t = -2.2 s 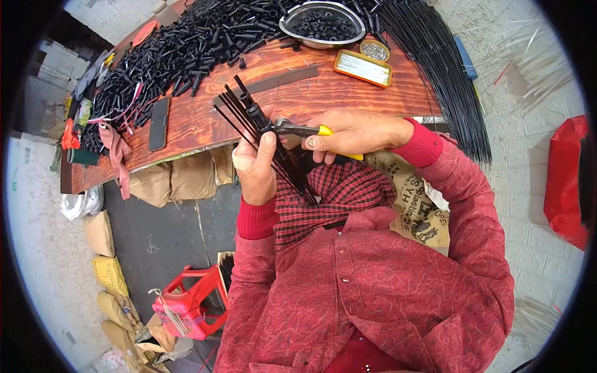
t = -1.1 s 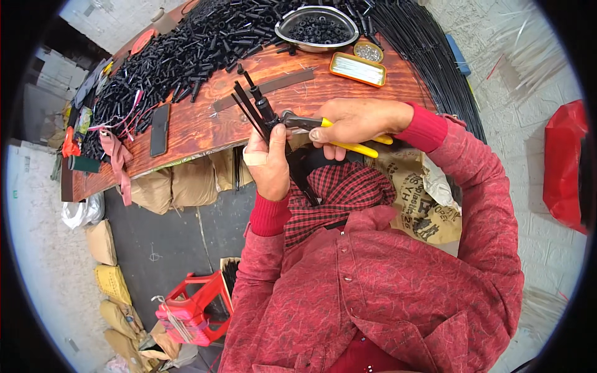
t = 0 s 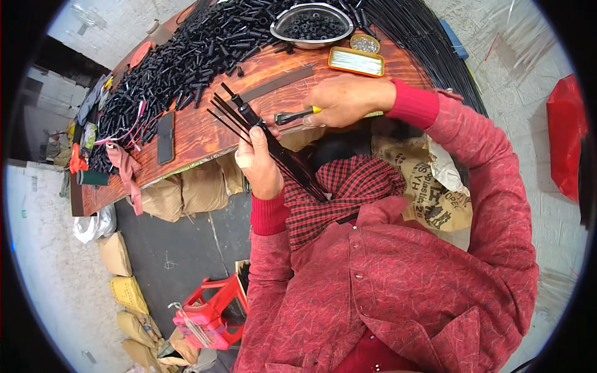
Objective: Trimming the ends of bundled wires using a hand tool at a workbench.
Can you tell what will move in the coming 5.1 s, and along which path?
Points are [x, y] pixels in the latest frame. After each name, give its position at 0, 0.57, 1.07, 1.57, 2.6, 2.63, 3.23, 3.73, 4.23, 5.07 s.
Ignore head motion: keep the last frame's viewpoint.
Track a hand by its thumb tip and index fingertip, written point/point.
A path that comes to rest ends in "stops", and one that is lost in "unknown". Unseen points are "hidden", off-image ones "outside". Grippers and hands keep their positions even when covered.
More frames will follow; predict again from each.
bundle of black umbrella ribs: [274, 146] [280, 150] [280, 150] [273, 153] [271, 156] [270, 156] [259, 160] [241, 169] [240, 174] [241, 179]
yellow-handled cutting pliers: [315, 111] [309, 111] [304, 116] [303, 126] [296, 136] [295, 136] [286, 149] [269, 163] [259, 161] [260, 160]
left hand: [253, 128]/[262, 121] [265, 129]/[267, 115] [262, 128]/[263, 115] [244, 136]/[257, 117] [244, 140]/[246, 121] [244, 140]/[246, 121] [231, 150]/[237, 131] [213, 165]/[218, 144] [205, 169]/[209, 152] [215, 174]/[212, 158]
right hand: [304, 124]/[317, 117] [310, 124]/[330, 122] [308, 125]/[322, 114] [291, 137]/[307, 145] [289, 148]/[295, 158] [289, 149]/[295, 158] [281, 162]/[285, 172] [267, 172]/[269, 182] [255, 171]/[257, 181] [261, 173]/[264, 176]

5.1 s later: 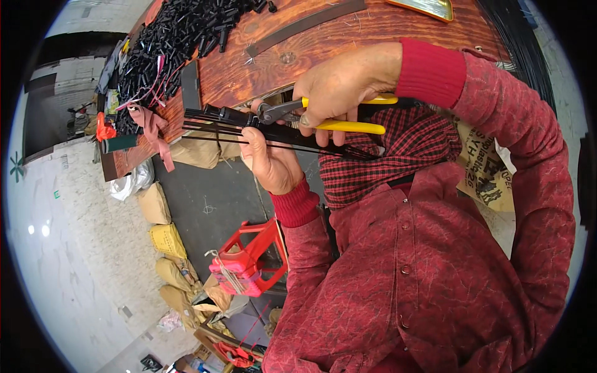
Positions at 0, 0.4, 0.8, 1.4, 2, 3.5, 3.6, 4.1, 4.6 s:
bundle of black umbrella ribs: [281, 134] [282, 139] [287, 139] [288, 144] [292, 147] [277, 141] [273, 143] [262, 149] [262, 150]
yellow-handled cutting pliers: [305, 111] [312, 114] [317, 114] [319, 120] [324, 125] [348, 53] [352, 50] stops
left hand: [246, 131]/[242, 109] [252, 134]/[246, 112] [259, 137]/[252, 111] [261, 142]/[255, 115] [264, 137]/[254, 113] [230, 138]/[231, 119] [227, 139]/[228, 121] [217, 147]/[220, 135] [224, 149]/[221, 136]
right hand: [306, 129]/[310, 131] [319, 129]/[318, 135] [328, 133]/[332, 141] [309, 135]/[333, 144] [314, 137]/[338, 150] [333, 56]/[350, 69] [338, 51]/[353, 63] stops

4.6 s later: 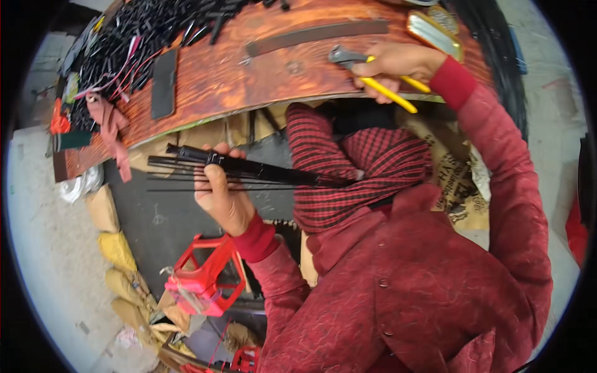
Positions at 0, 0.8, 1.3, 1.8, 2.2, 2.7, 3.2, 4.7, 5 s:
bundle of black umbrella ribs: [257, 171] [301, 140] [301, 140] [308, 142] [303, 140] [299, 142] [309, 139] [322, 155] [326, 155]
yellow-handled cutting pliers: [369, 70] [374, 64] [378, 59] [387, 56] [383, 46] [344, 39] [347, 60] [356, 108] [361, 108]
left hand: [212, 167]/[205, 147] [266, 121]/[262, 104] [269, 118]/[264, 100] [273, 118]/[270, 103] [271, 119]/[267, 103] [263, 124]/[258, 106] [300, 111]/[284, 91] [314, 148]/[297, 94] [317, 142]/[300, 95]
right hand: [352, 69]/[362, 84] [362, 65]/[369, 79] [372, 61]/[376, 75] [378, 57]/[384, 69] [373, 49]/[380, 53] [345, 42]/[351, 37] [325, 84]/[329, 89] [327, 117]/[329, 132] [330, 119]/[329, 133]

